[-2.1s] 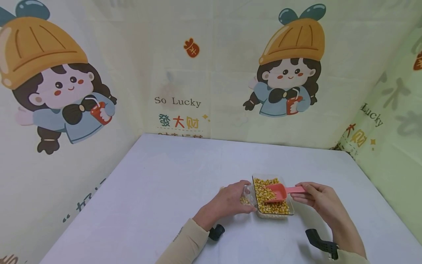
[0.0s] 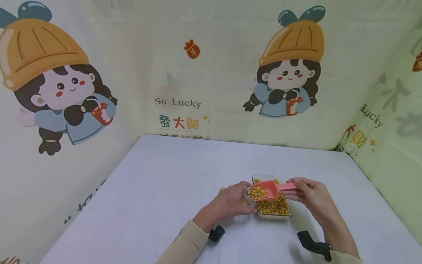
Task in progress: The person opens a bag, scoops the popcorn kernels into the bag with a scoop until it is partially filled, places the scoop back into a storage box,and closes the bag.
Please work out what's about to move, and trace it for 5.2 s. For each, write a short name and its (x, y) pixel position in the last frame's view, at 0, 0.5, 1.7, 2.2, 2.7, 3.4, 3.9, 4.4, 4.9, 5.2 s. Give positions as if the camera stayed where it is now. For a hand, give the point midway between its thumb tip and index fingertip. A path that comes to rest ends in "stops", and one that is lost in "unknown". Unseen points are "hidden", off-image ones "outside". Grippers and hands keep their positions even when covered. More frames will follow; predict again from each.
pink plastic scoop: (273, 189) (271, 189) (270, 188) (276, 186) (282, 185) (286, 187) (286, 187) (284, 190) stops
right hand: (293, 180) (291, 179) (291, 179) (299, 178) (306, 176) (308, 178) (305, 179) (302, 182) stops

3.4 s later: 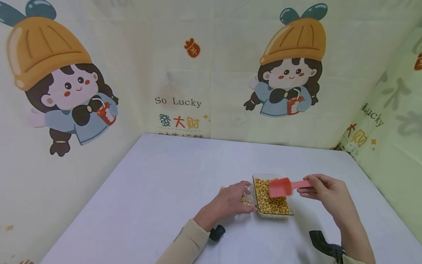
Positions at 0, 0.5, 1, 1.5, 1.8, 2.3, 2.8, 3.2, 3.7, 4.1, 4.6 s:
pink plastic scoop: (287, 186) (287, 187) (284, 190) (284, 191) (283, 191) (281, 192) (278, 192) (278, 192) (280, 191) (282, 191) (283, 190)
right hand: (308, 178) (306, 178) (302, 182) (302, 183) (301, 184) (299, 184) (295, 184) (297, 183) (299, 183) (301, 183) (304, 183)

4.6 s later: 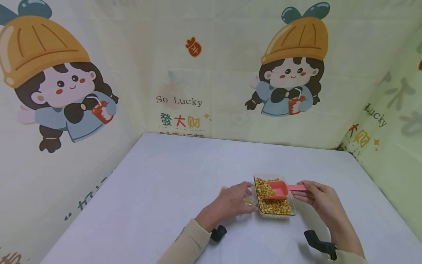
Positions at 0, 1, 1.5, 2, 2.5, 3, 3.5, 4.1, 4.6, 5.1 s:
pink plastic scoop: (284, 189) (284, 186) (277, 187) (273, 189) (272, 189) (271, 189) (276, 187) (281, 185) (285, 185) (288, 187)
right hand: (304, 183) (306, 179) (297, 177) (295, 178) (293, 178) (291, 179) (299, 176) (305, 176) (309, 176) (311, 177)

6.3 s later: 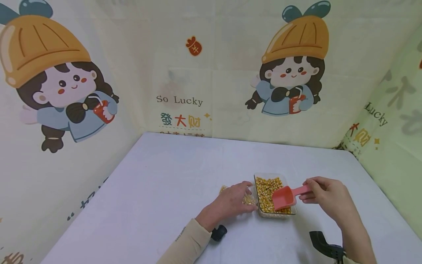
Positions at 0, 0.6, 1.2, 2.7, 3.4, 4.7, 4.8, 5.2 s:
pink plastic scoop: (289, 196) (285, 196) (281, 195) (280, 192) (282, 192) (284, 189) stops

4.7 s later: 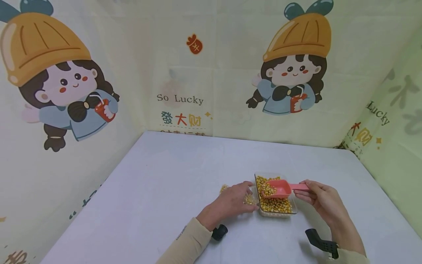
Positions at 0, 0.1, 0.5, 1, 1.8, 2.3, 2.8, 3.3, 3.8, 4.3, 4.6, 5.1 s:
pink plastic scoop: (285, 188) (285, 188) (283, 187) (278, 186) (273, 187) (272, 187) (275, 183) (280, 181) (285, 187) (285, 193) stops
small clear zip bag: (247, 197) (246, 197) (246, 197) (246, 197) (246, 197) (246, 197) (247, 195) (244, 194) (238, 195) (235, 196) (237, 193) (243, 184)
left hand: (257, 199) (257, 199) (256, 199) (256, 198) (256, 199) (256, 199) (256, 198) (251, 193) (248, 187) (246, 185) (243, 178) (243, 169)
right hand: (305, 181) (305, 181) (304, 179) (299, 177) (293, 177) (292, 177) (297, 175) (304, 174) (307, 178) (305, 184) (307, 180) (295, 176)

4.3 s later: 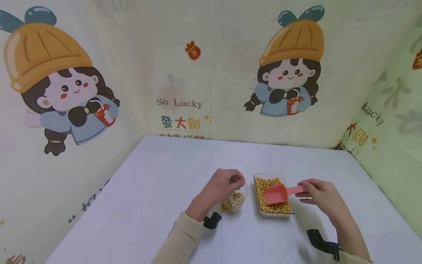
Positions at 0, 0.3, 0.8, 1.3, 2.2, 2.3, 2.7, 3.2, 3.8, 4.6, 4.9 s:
small clear zip bag: (234, 197) (235, 194) (241, 185) (243, 182) (245, 185) (245, 185) (244, 187) stops
left hand: (244, 186) (242, 179) (241, 170) (241, 168) (238, 169) (239, 170) (235, 177) (231, 178) (230, 176) (234, 175) (236, 177)
right hand: (303, 184) (305, 180) (292, 176) (280, 178) (261, 180) (259, 179) (255, 176) (255, 177) (259, 177) (255, 178) (256, 178)

